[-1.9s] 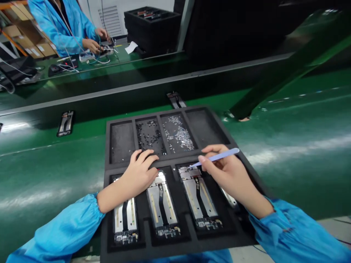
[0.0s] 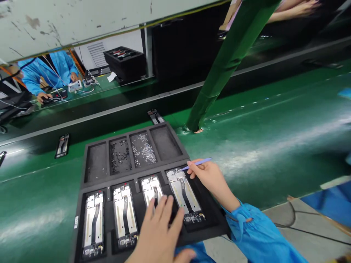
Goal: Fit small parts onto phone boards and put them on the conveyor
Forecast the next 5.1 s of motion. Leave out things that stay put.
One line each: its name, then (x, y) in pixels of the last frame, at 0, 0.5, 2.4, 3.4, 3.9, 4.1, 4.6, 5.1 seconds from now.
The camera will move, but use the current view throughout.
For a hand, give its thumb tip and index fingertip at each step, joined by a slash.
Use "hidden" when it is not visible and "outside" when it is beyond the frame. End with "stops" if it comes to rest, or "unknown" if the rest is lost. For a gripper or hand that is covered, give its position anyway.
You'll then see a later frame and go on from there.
purple tweezers: (196, 164) (199, 166) (176, 105) hidden hidden hidden (194, 161) (187, 162)
black foam tray of four phone boards: (146, 209) (146, 209) (68, 130) (154, 116) (146, 113) stops
phone board with silver plate: (156, 116) (156, 116) (162, 115) hidden hidden hidden (185, 159) (182, 159)
phone board with yellow strips: (63, 145) (63, 145) (63, 145) (63, 145) (63, 145) (93, 145) (116, 171) (132, 186)
left hand: (179, 246)/(180, 211) (204, 244)/(192, 202) (92, 143)/(94, 144) (160, 130)/(159, 127) (89, 144)/(81, 142) (87, 144)/(80, 143) (109, 170)/(88, 162) (124, 187)/(102, 177)
right hand: (185, 161)/(188, 167) (188, 162)/(189, 168) (164, 115)/(169, 112) unknown

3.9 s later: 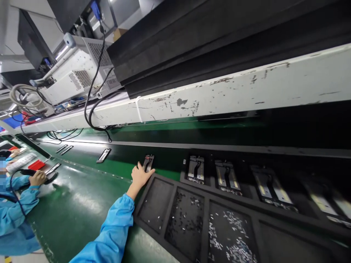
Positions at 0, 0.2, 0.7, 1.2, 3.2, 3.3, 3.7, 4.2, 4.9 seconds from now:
phone board with yellow strips: (148, 163) (149, 163) (171, 217) outside outside outside outside outside outside
left hand: (151, 168)/(145, 163) (149, 167)/(144, 163) (169, 228)/(152, 202) outside/(167, 251) outside outside outside outside outside

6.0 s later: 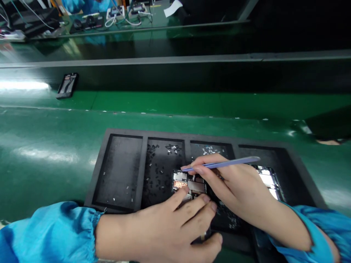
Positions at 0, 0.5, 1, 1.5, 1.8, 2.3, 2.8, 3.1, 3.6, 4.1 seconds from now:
purple tweezers: (220, 164) (221, 167) (332, 145) (296, 141) (254, 132) (253, 131) (250, 131) (249, 129) (326, 131) (328, 146)
left hand: (200, 262)/(223, 235) (198, 258)/(222, 234) (194, 259)/(226, 239) outside/(342, 251) outside/(326, 240) (285, 239)/(325, 236) (287, 246)/(324, 235) outside/(327, 235) outside/(323, 235) outside/(324, 238)
right hand: (200, 163)/(193, 169) (196, 165)/(190, 170) (289, 143)/(272, 137) (263, 146)/(252, 150) (235, 137)/(229, 143) (235, 136)/(230, 143) (232, 137)/(229, 144) (233, 136)/(230, 144) (291, 136)/(280, 149) (296, 148)/(276, 154)

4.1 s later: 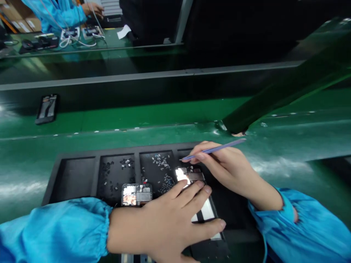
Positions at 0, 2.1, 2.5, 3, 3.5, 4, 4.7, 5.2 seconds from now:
purple tweezers: (213, 150) (142, 153) (143, 153) (143, 153) (207, 138) (204, 152) (201, 148) (210, 140)
left hand: outside/(227, 219) (191, 226)/(208, 220) (189, 225)/(207, 220) (202, 235)/(216, 222) (207, 261)/(217, 216) outside/(222, 217) (184, 184)/(182, 167) (184, 184)/(183, 165)
right hand: (198, 153)/(191, 159) (135, 158)/(131, 160) (134, 157)/(133, 159) (134, 157)/(132, 161) (189, 142)/(192, 151) (189, 154)/(192, 162) (190, 149)/(190, 156) (200, 138)/(198, 149)

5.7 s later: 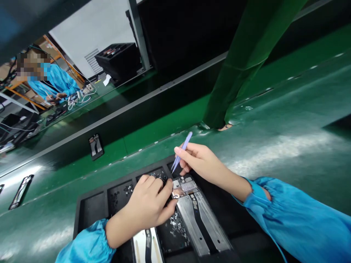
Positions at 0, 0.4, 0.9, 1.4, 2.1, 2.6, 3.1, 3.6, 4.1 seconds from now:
purple tweezers: (182, 152) (181, 152) (192, 160) (196, 162) (195, 161) (172, 171) (149, 181) (136, 182) (131, 193)
phone board with yellow strips: (147, 241) (147, 241) (147, 241) (147, 241) (147, 241) (147, 241) (148, 253) (145, 252) (144, 252)
left hand: (175, 199)/(172, 183) (172, 196)/(170, 181) (174, 196)/(172, 185) (176, 200)/(174, 185) (176, 198)/(173, 182) (161, 226)/(156, 219) outside/(154, 245) outside/(149, 243) outside/(153, 253)
right hand: (171, 152)/(178, 159) (171, 152)/(178, 160) (178, 166)/(180, 168) (184, 170)/(183, 172) (183, 168)/(182, 172) unknown

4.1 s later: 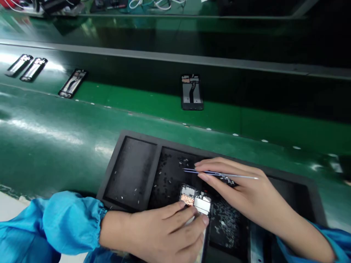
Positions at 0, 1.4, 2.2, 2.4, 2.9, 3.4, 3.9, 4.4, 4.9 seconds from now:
purple tweezers: (220, 174) (225, 175) (227, 178) (227, 185) (226, 186) (225, 186) (227, 191) (226, 194) (239, 197)
phone board with yellow strips: (191, 225) (192, 225) (193, 234) (196, 239) stops
left hand: outside/(204, 234) outside/(196, 244) (181, 233)/(186, 210) (180, 238)/(186, 217) (178, 235)/(189, 217) (181, 240)/(188, 217) (182, 245)/(188, 217) (183, 244)/(189, 217) (180, 236)/(187, 212)
right hand: (202, 174)/(196, 173) (206, 177)/(200, 178) (209, 177)/(201, 176) (209, 183)/(201, 183) (206, 185)/(202, 184) (206, 185)/(201, 183) (208, 192)/(200, 188) (207, 194)/(198, 192) (212, 195)/(207, 198)

